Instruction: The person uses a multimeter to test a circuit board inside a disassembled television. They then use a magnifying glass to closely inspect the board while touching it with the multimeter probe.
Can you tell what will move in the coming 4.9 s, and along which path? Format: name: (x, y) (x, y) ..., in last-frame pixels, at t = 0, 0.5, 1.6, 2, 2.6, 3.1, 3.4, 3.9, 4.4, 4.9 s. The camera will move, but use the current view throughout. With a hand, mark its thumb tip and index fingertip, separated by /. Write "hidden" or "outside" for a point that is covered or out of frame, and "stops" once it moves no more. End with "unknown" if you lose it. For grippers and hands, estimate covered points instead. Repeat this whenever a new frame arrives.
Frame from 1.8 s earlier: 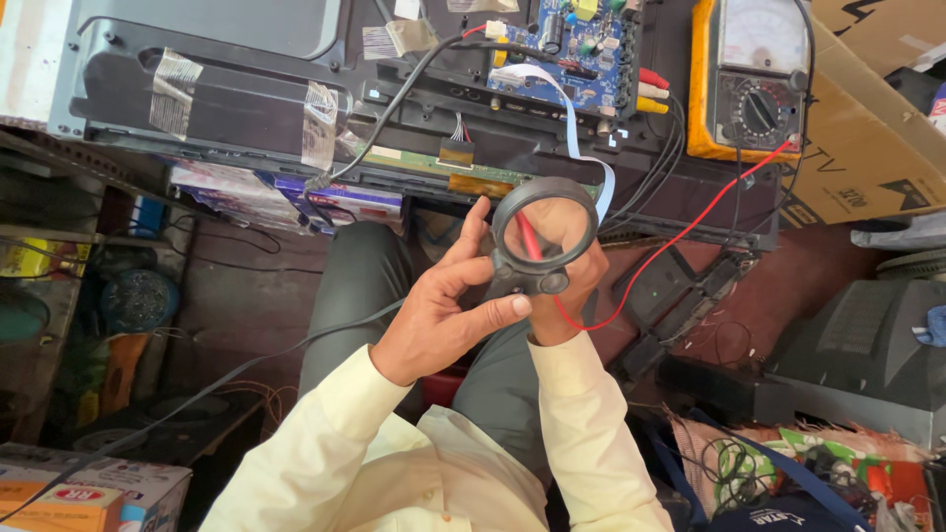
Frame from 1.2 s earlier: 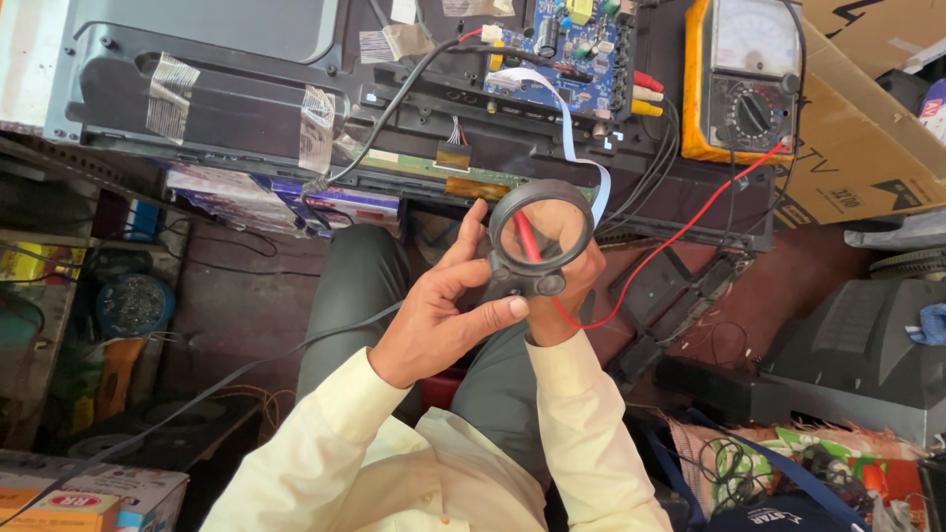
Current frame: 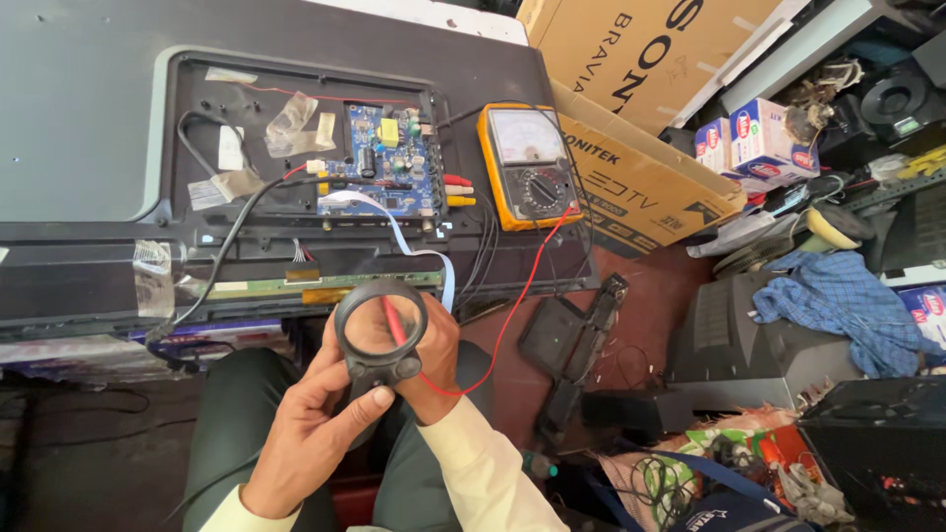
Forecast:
black magnifying glass: (381, 334) (394, 322) (377, 322) (378, 321) (382, 324) (391, 318) stops
right hand: (364, 324)/(380, 299) (369, 310)/(387, 290) (364, 314)/(381, 288) (364, 312)/(380, 287) (363, 314)/(379, 292) (367, 306)/(385, 286) stops

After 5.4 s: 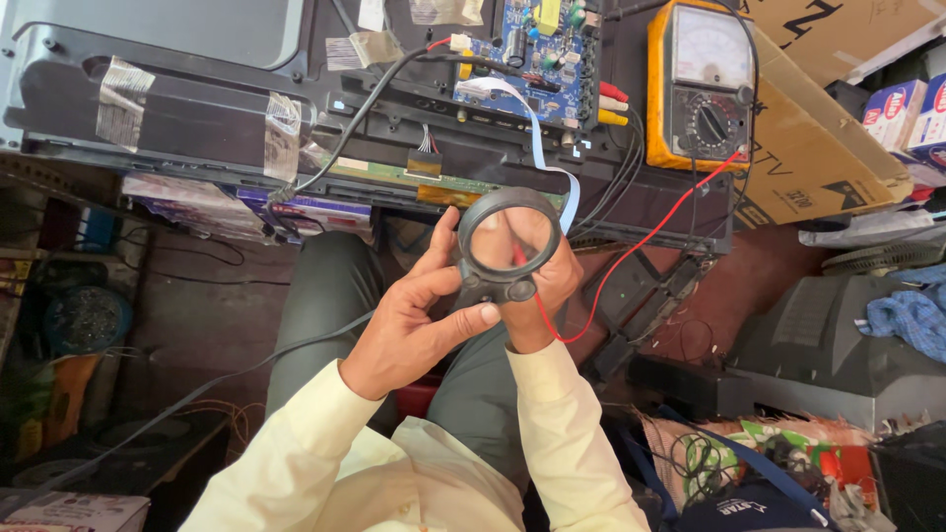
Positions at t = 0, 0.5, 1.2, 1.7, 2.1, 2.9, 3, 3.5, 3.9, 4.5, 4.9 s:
red multimeter probe: (519, 257) (510, 247) (498, 247) (491, 246) (490, 244) (492, 246) (494, 245) (494, 249) (515, 257) stops
right hand: (492, 221)/(511, 208) (485, 224)/(508, 204) (483, 230)/(502, 209) (476, 230)/(496, 211) (474, 230)/(494, 214) (473, 231)/(495, 211) (471, 232)/(495, 211) (483, 231)/(501, 215) (493, 220)/(507, 206) stops

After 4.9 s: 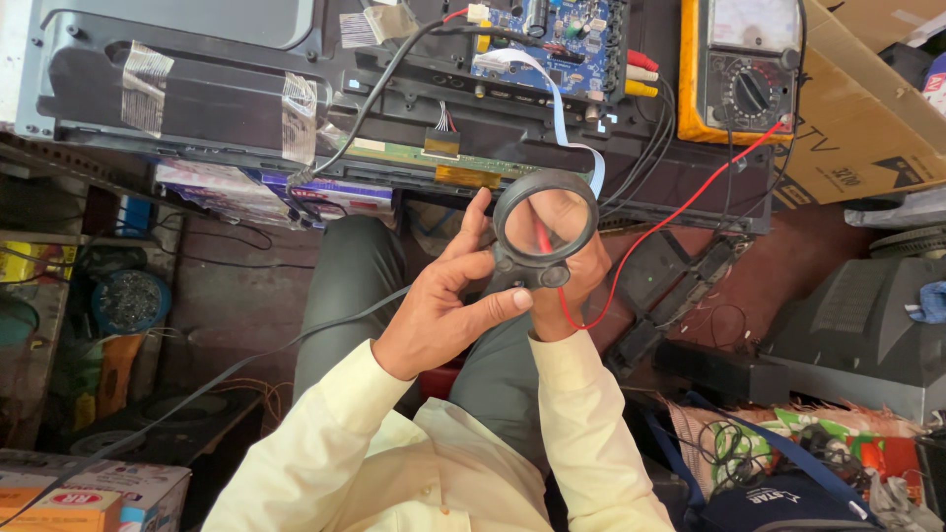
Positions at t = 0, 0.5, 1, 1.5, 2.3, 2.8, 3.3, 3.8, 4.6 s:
black magnifying glass: (542, 231) (543, 231) (543, 232) (537, 236) (521, 239) (526, 234) (540, 230) stops
red multimeter probe: (542, 238) (538, 233) (538, 232) (538, 234) (564, 279) (785, 143) (769, 145) (539, 242) (533, 233)
right hand: (518, 209)/(539, 188) (520, 220)/(542, 195) (518, 220)/(540, 200) (513, 217)/(537, 201) (551, 217)/(570, 208) (735, 110)/(750, 96) (754, 155)/(767, 126) (520, 216)/(543, 196) (511, 214)/(534, 199)

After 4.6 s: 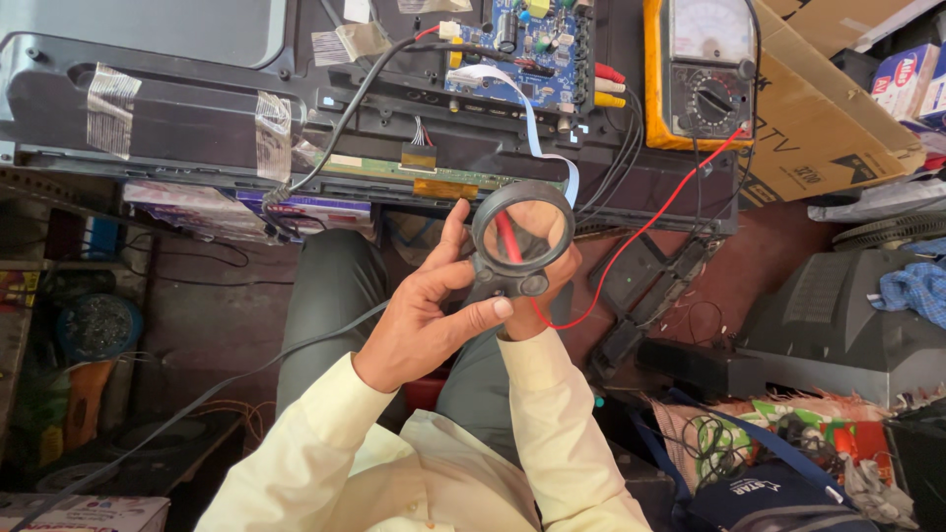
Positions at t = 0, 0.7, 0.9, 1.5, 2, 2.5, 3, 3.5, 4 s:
black magnifying glass: (520, 239) (523, 240) (518, 243) (503, 254) (517, 246) stops

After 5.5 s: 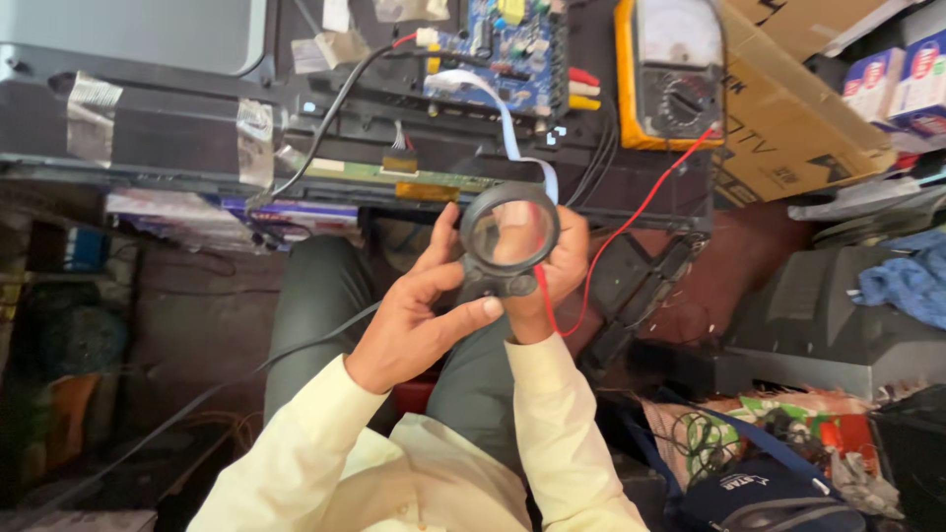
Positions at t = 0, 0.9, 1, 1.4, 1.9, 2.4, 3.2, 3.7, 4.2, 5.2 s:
black magnifying glass: (507, 241) (518, 240) (522, 241) stops
red multimeter probe: (541, 276) (532, 245) (532, 246) (528, 248) (527, 244) (527, 250) (740, 152) (730, 107) (726, 108) (584, 189)
left hand: (492, 312)/(497, 281) (498, 312)/(496, 294) (502, 312)/(491, 303) (509, 311)/(491, 306) (507, 310)/(501, 298) (508, 311)/(510, 288) (511, 313)/(481, 312) (512, 310)/(474, 313) (512, 311)/(472, 312) (508, 310)/(481, 310)
right hand: (515, 212)/(527, 214) (504, 220)/(529, 207) (505, 223)/(531, 207) (506, 221)/(528, 208) (506, 219)/(526, 204) (506, 228)/(530, 208) (692, 132)/(710, 118) (678, 103)/(687, 97) (677, 98)/(689, 97) (559, 187)/(555, 175)

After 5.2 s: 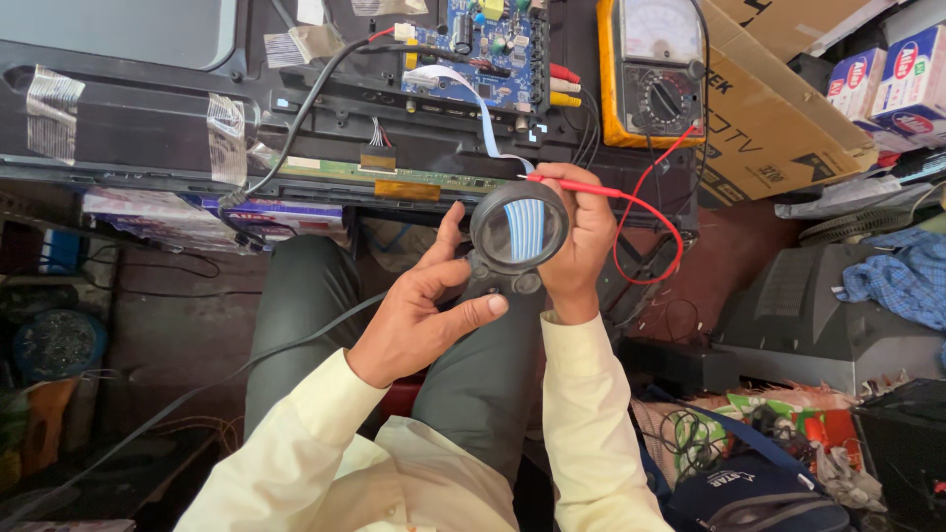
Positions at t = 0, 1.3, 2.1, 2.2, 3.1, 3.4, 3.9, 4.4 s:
black magnifying glass: (517, 238) (519, 239) (519, 240) (519, 239) (504, 248) (512, 247) (509, 245) (495, 249)
red multimeter probe: (573, 186) (553, 186) (552, 184) (553, 183) (546, 194) stops
left hand: (498, 309)/(470, 309) (500, 310)/(471, 312) (499, 310)/(468, 311) (500, 310)/(464, 313) (487, 315)/(496, 289) stops
right hand: (549, 184)/(545, 172) (512, 198)/(518, 184) (514, 190)/(518, 180) (514, 190)/(517, 180) (518, 205)/(517, 190) (521, 198)/(521, 185) (520, 197)/(518, 185) (510, 200)/(519, 185)

